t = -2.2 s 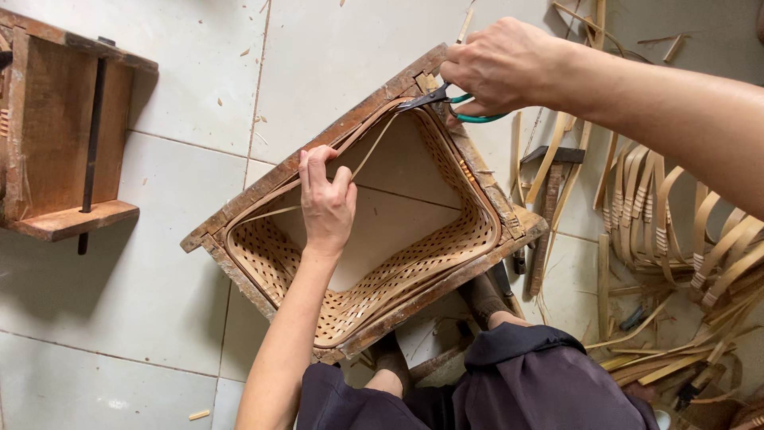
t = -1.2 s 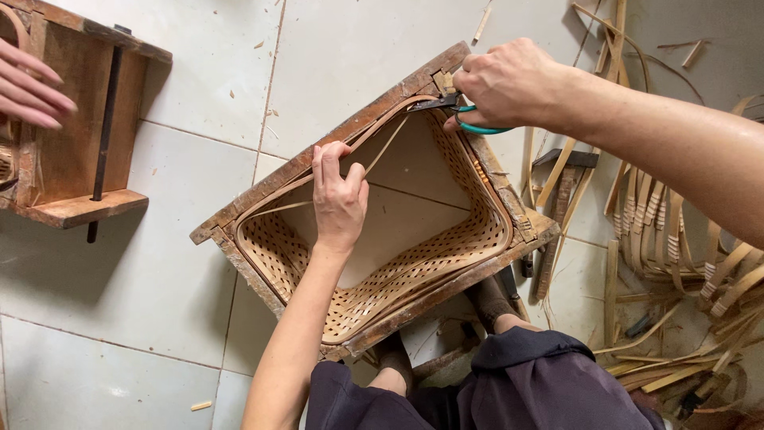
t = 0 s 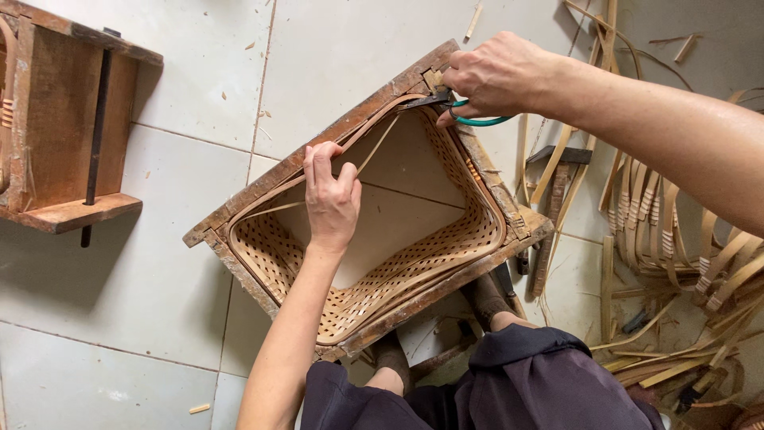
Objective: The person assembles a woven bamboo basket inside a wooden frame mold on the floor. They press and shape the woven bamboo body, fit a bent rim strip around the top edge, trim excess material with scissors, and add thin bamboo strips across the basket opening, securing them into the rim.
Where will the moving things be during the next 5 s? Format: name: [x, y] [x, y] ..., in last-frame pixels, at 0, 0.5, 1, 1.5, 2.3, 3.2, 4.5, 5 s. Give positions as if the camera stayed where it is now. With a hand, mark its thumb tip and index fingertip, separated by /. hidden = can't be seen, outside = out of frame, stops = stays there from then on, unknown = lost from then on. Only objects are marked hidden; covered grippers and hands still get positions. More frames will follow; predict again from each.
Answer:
green-handled scissors: [451, 104] [449, 105] [463, 58] [491, 94] [510, 84] stops
bent bamboo rim strip: [366, 161] [367, 161] [365, 158] [360, 149] [358, 153] [341, 164] [336, 150] [329, 163]
left hand: [350, 174]/[348, 177] [348, 176]/[347, 180] [346, 170]/[345, 174] [347, 162]/[344, 163] [351, 160]/[345, 163] [363, 156]/[315, 122] [364, 147]/[321, 117] [245, 213]/[240, 214]
right hand: [443, 129]/[485, 84] [442, 130]/[488, 85] [442, 78]/[473, 57] [474, 80]/[484, 70] [432, 108]/[424, 96] [380, 313]/[388, 297] [371, 304]/[371, 286] [325, 167]/[324, 164]

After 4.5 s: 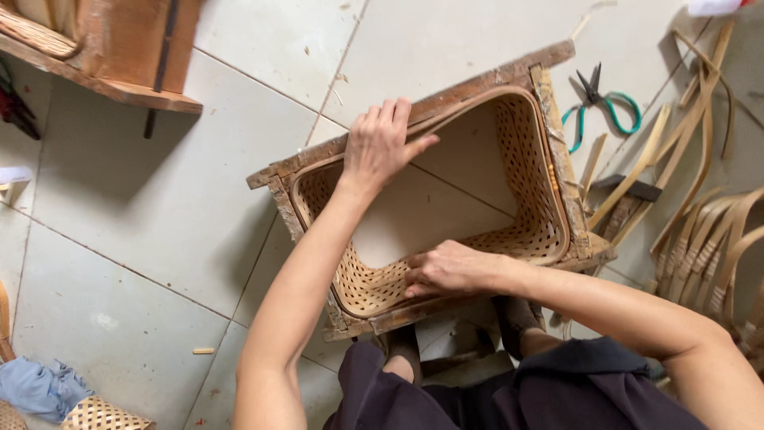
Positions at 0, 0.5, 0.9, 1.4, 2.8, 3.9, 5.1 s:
wooden frame mold with woven basket: [430, 197] [430, 197] [430, 197] [431, 193] [360, 176] [390, 194] [386, 178]
wooden-handled knife: hidden hidden hidden hidden hidden [536, 304] [580, 268]
bent bamboo rim strip: [418, 134] [401, 146] [401, 150] [403, 148] [375, 127] stops
left hand: [438, 139]/[402, 99] [303, 176]/[300, 176] [304, 175]/[302, 176] [343, 307]/[342, 305] [329, 287]/[355, 242] [486, 265]/[481, 231] [509, 129]/[471, 98]
right hand: [406, 295]/[407, 278] [395, 149]/[394, 146] [392, 154]/[398, 150] [432, 287]/[425, 276] [479, 280]/[472, 256] [515, 299]/[527, 289] [528, 184]/[539, 180]

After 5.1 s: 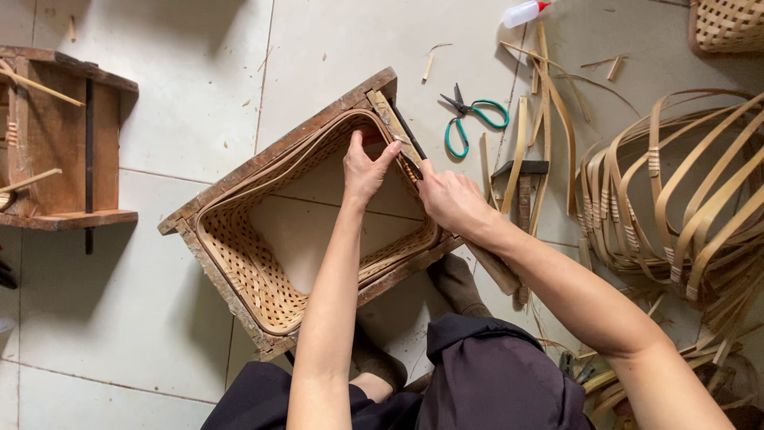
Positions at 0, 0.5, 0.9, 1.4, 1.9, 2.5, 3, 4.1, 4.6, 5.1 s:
wooden frame mold with woven basket: [315, 217] [317, 217] [317, 217] [310, 225] [298, 230] [352, 247] [334, 267] stops
wooden-handled knife: [466, 233] [473, 205] [474, 202] [518, 273] [509, 241] stops
thin bamboo strip: hidden hidden hidden hidden hidden hidden [590, 114] [310, 241] [325, 224] [330, 232]
left hand: [398, 145]/[366, 132] [399, 145]/[381, 132] [394, 146]/[375, 141] [425, 273]/[416, 246] [388, 297]/[391, 269] [453, 312]/[433, 297] [321, 232]/[320, 225] [415, 253]/[409, 244] [398, 233]/[387, 221] [396, 237]/[389, 224]
right hand: [422, 182]/[430, 176] [423, 177]/[430, 179] [416, 178]/[425, 180] [493, 248]/[499, 244] [551, 193]/[575, 181] [560, 183]/[582, 173] [603, 131]/[620, 126] [212, 241]/[244, 223] [268, 198]/[267, 188] [277, 208]/[283, 200]

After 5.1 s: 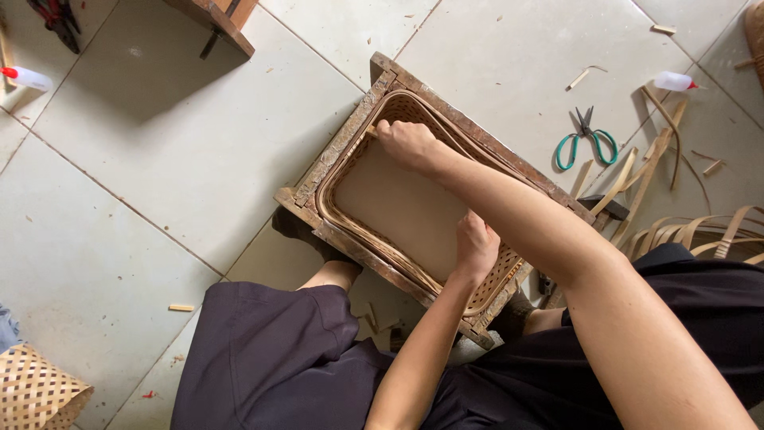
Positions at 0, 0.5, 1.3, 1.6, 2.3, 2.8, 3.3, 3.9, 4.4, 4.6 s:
wooden frame mold with woven basket: [424, 201] [424, 201] [424, 201] [424, 201] [424, 201] [424, 201] [424, 201] [434, 205] [424, 146] [422, 137]
thin bamboo strip: [430, 179] [455, 171] [440, 176] [447, 170] [471, 105] stops
thin bamboo strip: hidden hidden [683, 202] [750, 143] [481, 271] [447, 248] [421, 234] [475, 153] stops
left hand: [489, 213]/[488, 200] [482, 201]/[479, 199] [427, 162]/[422, 160] [425, 168]/[433, 166] [479, 268]/[475, 262] [477, 259]/[475, 251] [468, 249]/[464, 236] [413, 218]/[412, 205] outside [260, 257]/[251, 229]
right hand: [387, 135]/[393, 131] [560, 126]/[558, 106] [641, 204]/[653, 196] [708, 110]/[681, 113] [377, 181]/[393, 177] [367, 170]/[378, 165] [352, 180]/[366, 174] [451, 313]/[458, 293] [467, 255]/[459, 229] [508, 196]/[505, 174]

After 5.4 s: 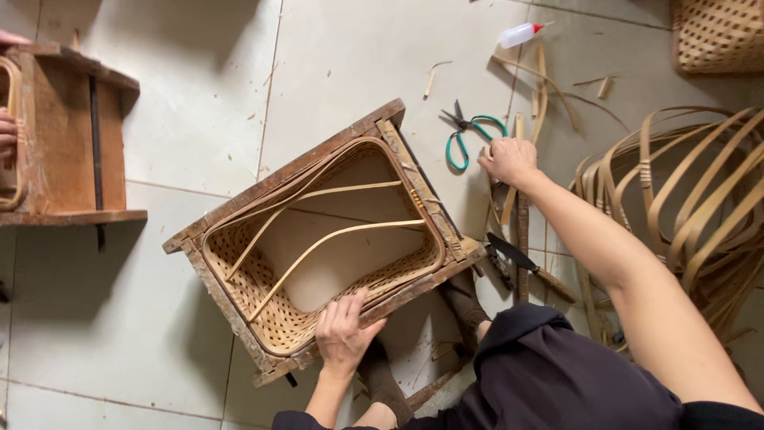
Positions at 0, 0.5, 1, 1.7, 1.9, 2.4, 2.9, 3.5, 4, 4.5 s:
thin bamboo strip: [301, 197] [301, 197] [301, 197] [301, 197] [301, 197] [310, 216] stops
thin bamboo strip: [494, 185] [474, 88] [368, 226] [376, 226] [377, 225] [380, 219] [378, 220] [381, 223] [361, 211] [361, 211]
thin bamboo strip: [513, 191] [513, 191] [513, 191] [513, 191] [513, 191] [513, 191] [513, 191] [513, 191] [521, 168] [527, 112]
left hand: [381, 323]/[362, 291] [402, 312]/[379, 287] [405, 314]/[385, 290] [409, 309]/[385, 286] [345, 227]/[341, 226] [285, 240]/[283, 237] [318, 188]/[313, 188] [316, 182]/[309, 177] [368, 302]/[354, 288] [391, 323]/[372, 303]
right hand: [481, 160]/[497, 161] [478, 82]/[479, 85] [349, 158]/[348, 165] [346, 164]/[353, 171] [346, 164]/[353, 170] [351, 162]/[363, 172] [350, 164]/[361, 170] [355, 176]/[357, 175] [513, 117]/[526, 111] [527, 81]/[516, 62]

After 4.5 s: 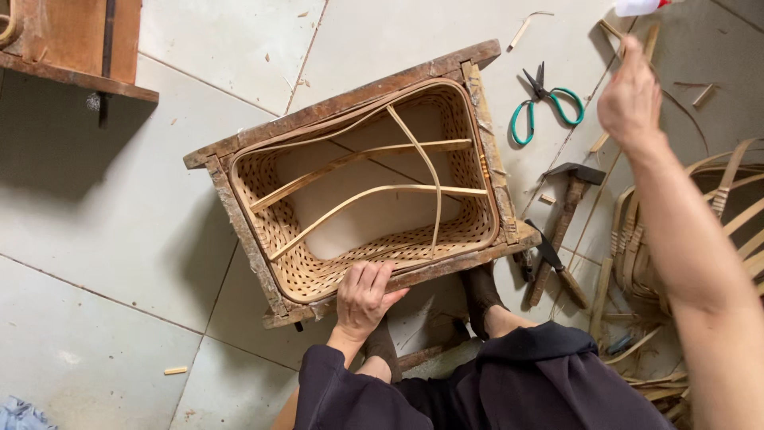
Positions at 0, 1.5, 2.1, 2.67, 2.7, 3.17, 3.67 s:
thin bamboo strip: [621, 102] [405, 187] [402, 188] [398, 187] [398, 187] [401, 193] [401, 193]
curved brown bamboo strip: [649, 64] [649, 64] [649, 64] [649, 64] [649, 64] [652, 65] [662, 47]
left hand: [403, 290]/[389, 266] [349, 123]/[344, 112] [345, 113]/[338, 113] [307, 135]/[300, 126] [306, 133]/[300, 125] [303, 153]/[294, 143] [315, 153]/[309, 147]
right hand: [632, 64]/[628, 38] [385, 135]/[390, 134] [377, 141]/[378, 137] [323, 125]/[313, 93] [321, 124]/[312, 94] [615, 81]/[644, 57] [703, 9]/[698, 5]

